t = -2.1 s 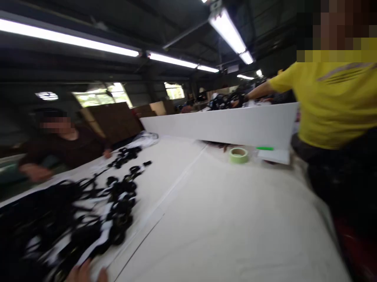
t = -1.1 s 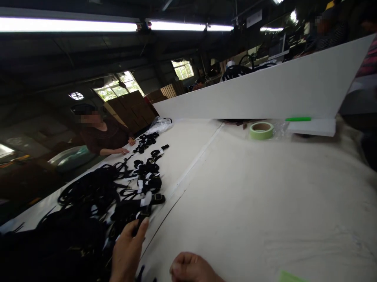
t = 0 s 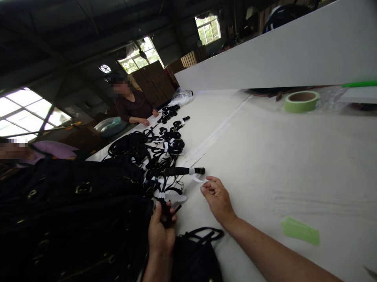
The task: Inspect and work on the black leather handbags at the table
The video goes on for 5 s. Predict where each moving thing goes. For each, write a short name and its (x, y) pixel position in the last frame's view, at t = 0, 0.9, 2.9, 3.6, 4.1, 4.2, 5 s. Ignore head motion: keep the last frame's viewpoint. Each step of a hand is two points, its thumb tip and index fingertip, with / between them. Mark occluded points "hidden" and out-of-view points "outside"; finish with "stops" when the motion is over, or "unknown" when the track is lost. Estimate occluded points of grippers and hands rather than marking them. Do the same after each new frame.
coiled black strap with white tie: (167, 211) (184, 195) hidden hidden (166, 228) (167, 224) (168, 224)
coiled black strap with white tie: (187, 171) (213, 171) stops
left hand: (164, 202)/(167, 202) (184, 201)/(187, 198) unknown
right hand: (201, 190)/(200, 193) (193, 200)/(194, 205) unknown

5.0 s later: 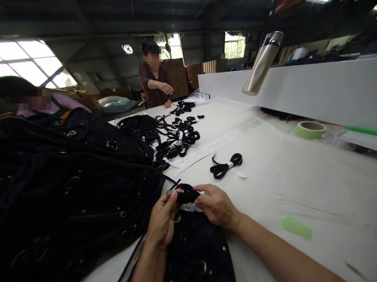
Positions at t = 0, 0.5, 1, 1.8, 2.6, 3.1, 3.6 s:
coiled black strap with white tie: (187, 193) (188, 183) (183, 195) (189, 196) (194, 201) (186, 201) (190, 204)
right hand: (199, 201)/(196, 202) (188, 194)/(193, 193) (193, 203)/(191, 202) (196, 193)/(198, 196) (199, 197)/(201, 198) (203, 188)/(205, 191) (198, 195)/(201, 197)

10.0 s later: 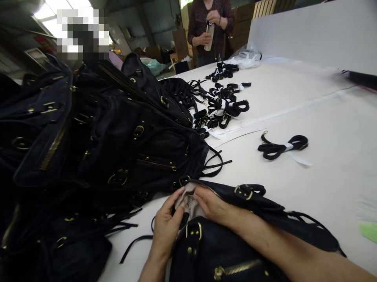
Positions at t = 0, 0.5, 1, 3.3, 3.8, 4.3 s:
black leather handbag: (236, 239) (233, 248) (230, 259) (241, 269) stops

